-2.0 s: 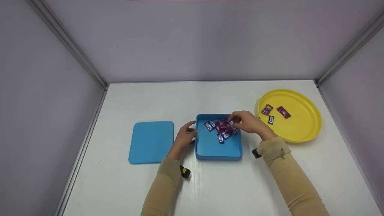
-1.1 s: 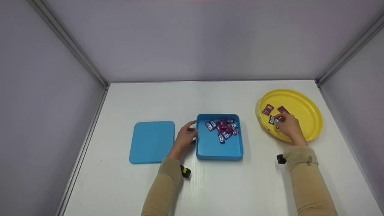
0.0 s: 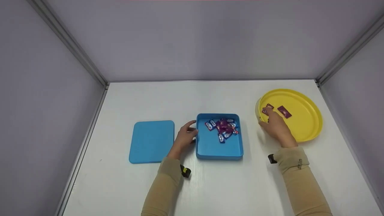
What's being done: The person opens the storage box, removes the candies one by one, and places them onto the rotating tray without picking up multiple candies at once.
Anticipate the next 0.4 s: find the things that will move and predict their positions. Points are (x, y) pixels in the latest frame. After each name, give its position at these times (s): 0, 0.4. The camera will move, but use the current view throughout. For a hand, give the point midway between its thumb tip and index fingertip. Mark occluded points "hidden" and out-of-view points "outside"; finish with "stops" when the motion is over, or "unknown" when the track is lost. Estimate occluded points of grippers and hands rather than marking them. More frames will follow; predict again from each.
right hand: (261, 115) (241, 121)

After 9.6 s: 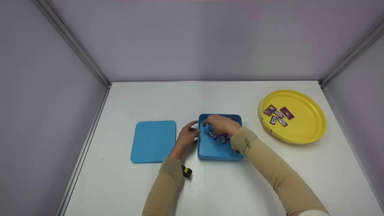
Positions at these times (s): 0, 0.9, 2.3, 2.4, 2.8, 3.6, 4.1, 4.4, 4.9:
small blue-and-white wrapped candy: (212, 135) (212, 135) (211, 134) (211, 134) (211, 131) (217, 133) (228, 134) (236, 133) (252, 131)
right hand: (207, 129) (207, 131) (206, 130) (207, 130) (208, 130) (214, 133) (223, 134) (231, 133) (248, 129)

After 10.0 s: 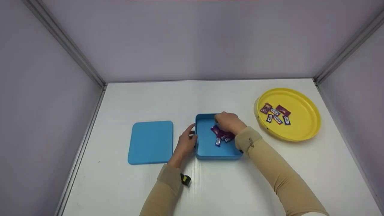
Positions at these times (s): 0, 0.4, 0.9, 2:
purple wrapped candy: hidden hidden (221, 127) (249, 126)
right hand: (218, 124) (218, 125) (220, 128) (248, 126)

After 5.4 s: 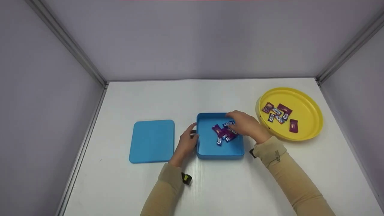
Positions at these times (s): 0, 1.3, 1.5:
right hand: (226, 121) (212, 126) (211, 125)

